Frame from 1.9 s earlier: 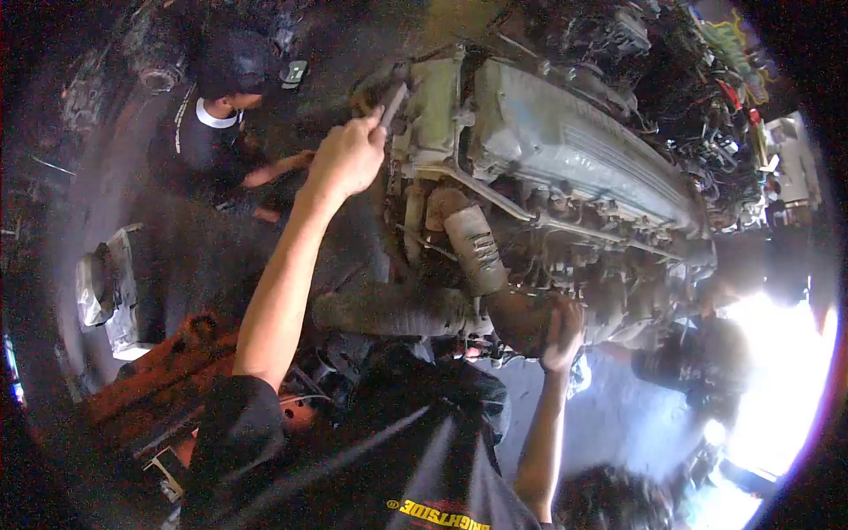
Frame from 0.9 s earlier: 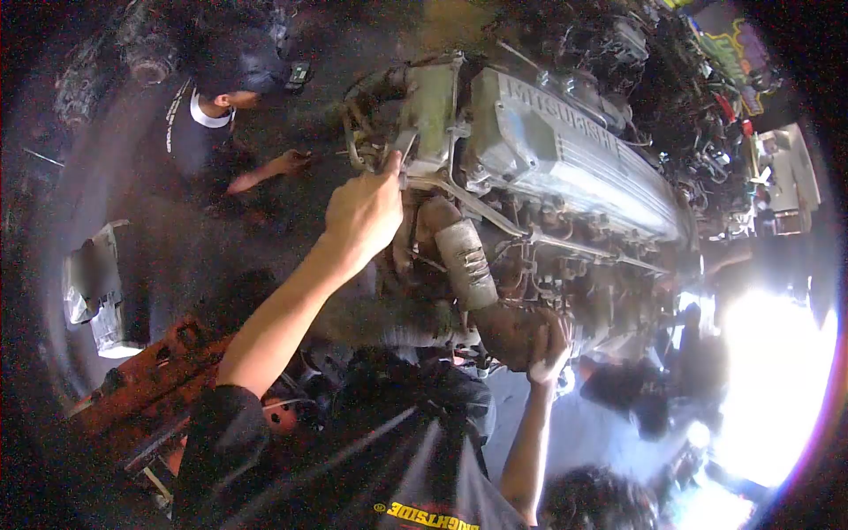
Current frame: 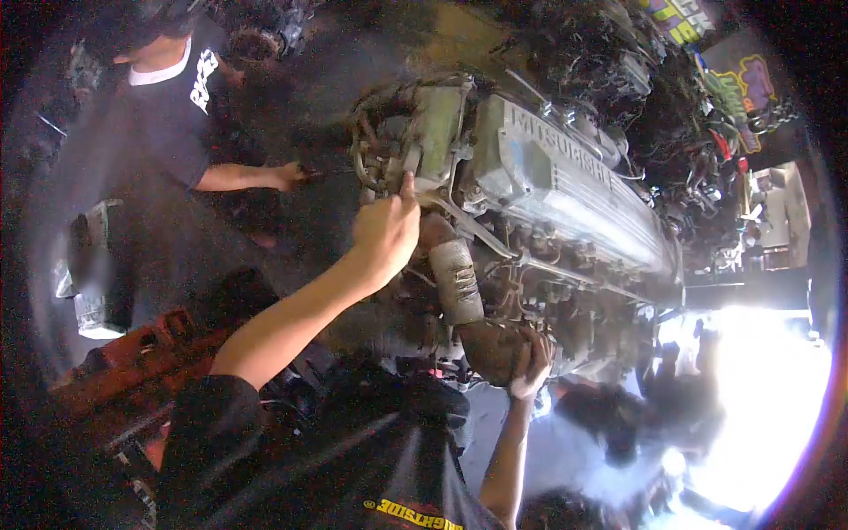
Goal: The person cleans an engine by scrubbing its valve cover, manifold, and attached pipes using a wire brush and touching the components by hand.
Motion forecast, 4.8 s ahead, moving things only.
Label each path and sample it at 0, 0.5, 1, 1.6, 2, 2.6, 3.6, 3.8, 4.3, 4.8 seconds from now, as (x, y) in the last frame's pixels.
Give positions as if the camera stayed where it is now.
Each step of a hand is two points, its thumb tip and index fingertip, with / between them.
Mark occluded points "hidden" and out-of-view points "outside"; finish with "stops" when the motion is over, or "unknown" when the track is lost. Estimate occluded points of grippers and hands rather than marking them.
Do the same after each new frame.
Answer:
wire brush: (411, 168) (406, 168) (367, 176) (370, 180) (375, 174) (442, 253) (415, 151) (420, 136) (398, 144) (405, 129)
left hand: (401, 216)/(405, 175) (398, 209)/(398, 171) (355, 199)/(361, 170) (362, 192)/(364, 171) (364, 191)/(365, 166) (406, 252)/(437, 265) (410, 160)/(398, 157) (414, 138)/(405, 132) (387, 148)/(377, 147) (397, 146)/(388, 129)

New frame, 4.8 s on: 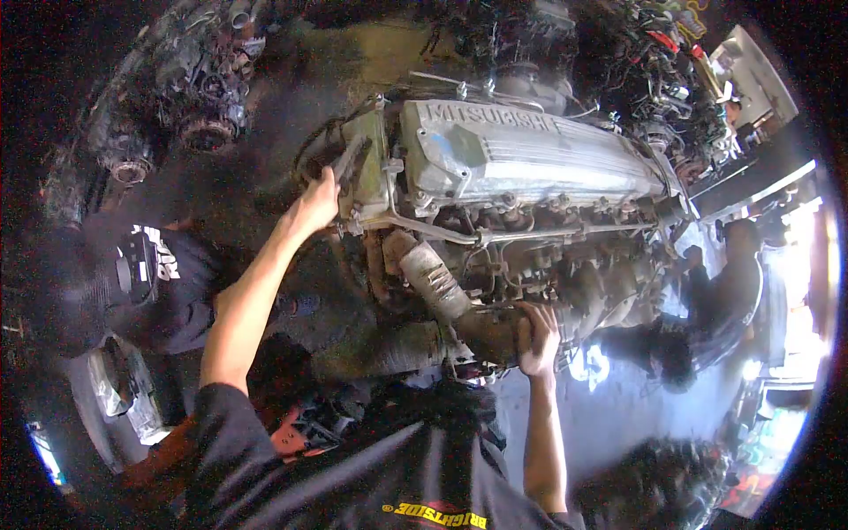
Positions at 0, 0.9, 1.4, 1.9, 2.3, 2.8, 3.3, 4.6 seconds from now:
wire brush: (339, 168) (344, 147) (351, 143) (323, 139) (288, 157) (282, 278) (346, 314) (350, 292)
left hand: (337, 186)/(326, 175) (337, 183)/(325, 154) (348, 173)/(336, 153) (320, 165)/(315, 150) (287, 179)/(293, 183) (286, 295)/(298, 292) (350, 338)/(345, 327) (345, 325)/(342, 288)

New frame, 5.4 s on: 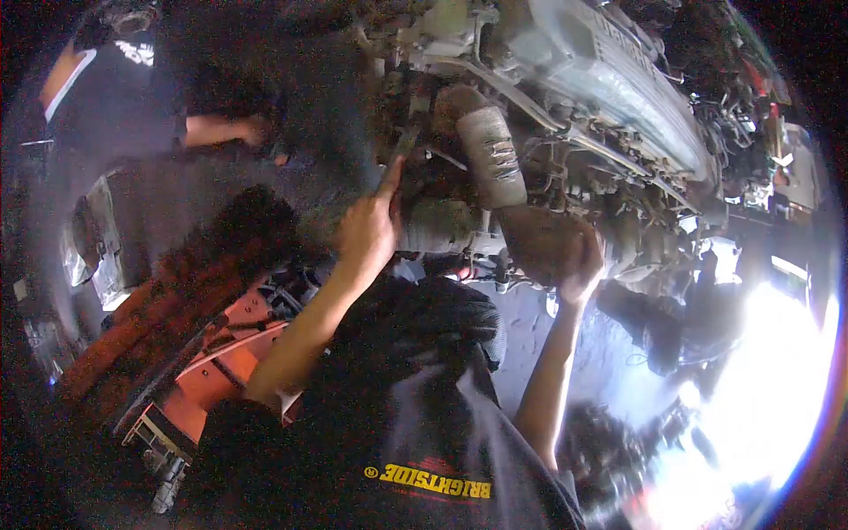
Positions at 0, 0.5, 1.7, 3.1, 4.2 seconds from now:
wire brush: (400, 155) (438, 115) (461, 199) (548, 217) (589, 262)
left hand: (393, 200)/(393, 158) (430, 139)/(428, 117) (430, 223)/(459, 183) (523, 254)/(544, 218) (568, 303)/(587, 272)
right hand: (578, 235)/(578, 220) (577, 237)/(579, 221) (581, 238)/(582, 225) (580, 238)/(585, 224) (636, 282)/(627, 269)

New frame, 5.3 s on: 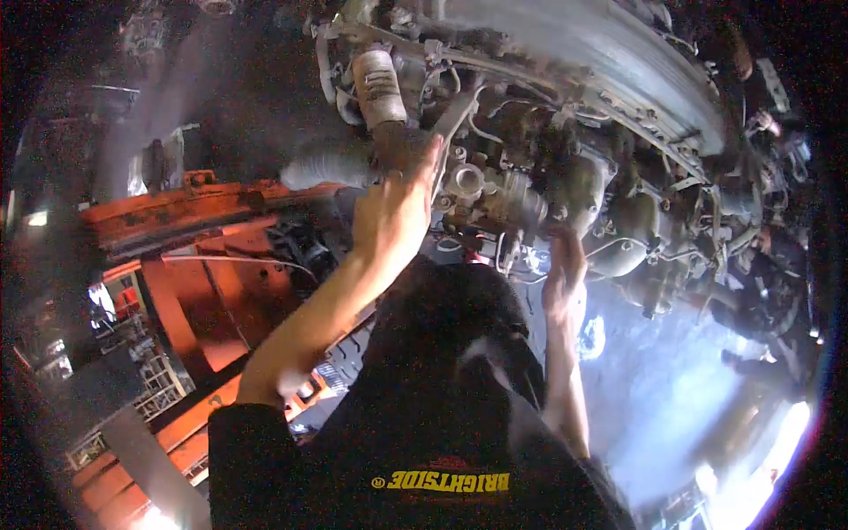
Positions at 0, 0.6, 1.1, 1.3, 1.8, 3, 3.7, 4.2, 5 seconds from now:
wire brush: (444, 132) (432, 163) (417, 100) (434, 173) (414, 132) (405, 164) (416, 150) (414, 153) (408, 110)
left hand: (422, 185)/(431, 136) (420, 218)/(425, 172) (409, 138)/(414, 97) (414, 225)/(421, 180) (402, 180)/(408, 140) (395, 211)/(399, 170) (408, 213)/(406, 161) (401, 218)/(403, 163) (388, 146)/(397, 116)
right hand: (557, 239)/(551, 231) (569, 232)/(563, 224) (556, 255)/(549, 252) (548, 263)/(543, 258) (537, 272)/(539, 262) (545, 233)/(538, 231) (551, 234)/(555, 225) (546, 185)/(553, 170) (534, 184)/(536, 173)

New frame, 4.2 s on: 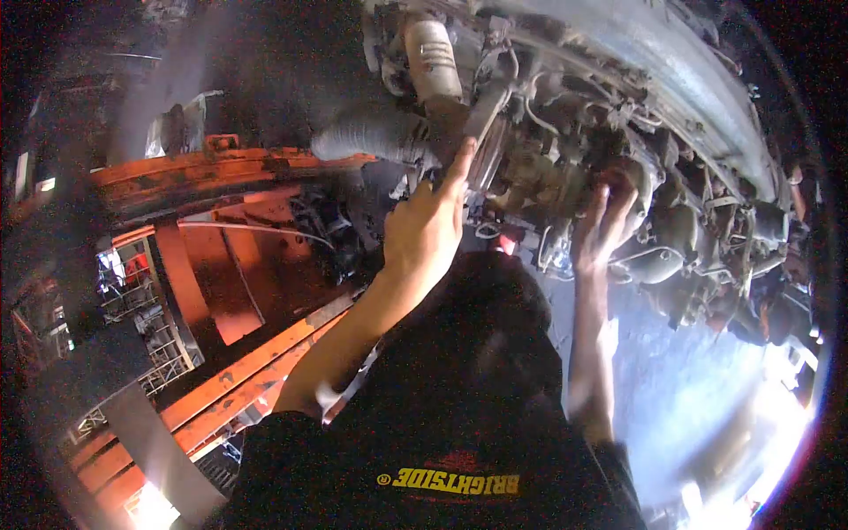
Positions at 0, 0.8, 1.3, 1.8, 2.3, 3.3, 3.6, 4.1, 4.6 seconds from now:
wire brush: (476, 132) (471, 87) (465, 85) (457, 167) (445, 157) (425, 139) (445, 114) (431, 254) (434, 239)
left hand: (454, 200)/(464, 141) (447, 121)/(458, 91) (444, 122)/(450, 91) (443, 220)/(453, 183) (431, 206)/(431, 169) (411, 184)/(408, 142) (438, 154)/(434, 116) (403, 277)/(407, 246) (408, 247)/(392, 234)
right hand: (606, 185)/(612, 170) (593, 182)/(594, 170) (591, 184)/(591, 171) (590, 187)/(596, 172) (589, 192)/(596, 175) (592, 185)/(597, 168) (590, 188)/(596, 170) (578, 189)/(594, 171) (575, 197)/(593, 175)

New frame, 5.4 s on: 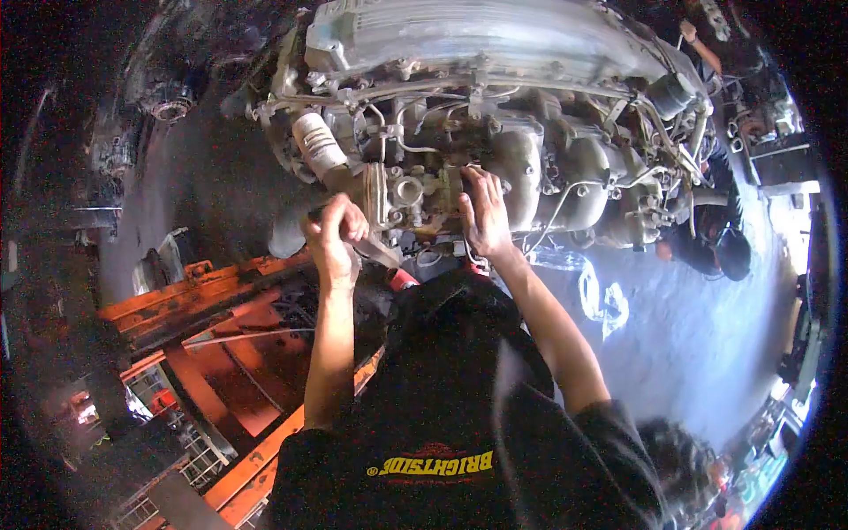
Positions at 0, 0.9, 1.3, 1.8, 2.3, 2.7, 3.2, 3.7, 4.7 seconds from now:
wire brush: (360, 240) (348, 222) (366, 243) (370, 235) (386, 240) (374, 239) (371, 237) (362, 231) (375, 233)
left hand: (328, 194)/(343, 222) (293, 186)/(318, 206) (320, 223)/(347, 243) (328, 207)/(355, 231) (347, 214)/(367, 237) (325, 216)/(345, 231) (319, 208)/(346, 227) (323, 205)/(342, 218) (331, 212)/(359, 227)

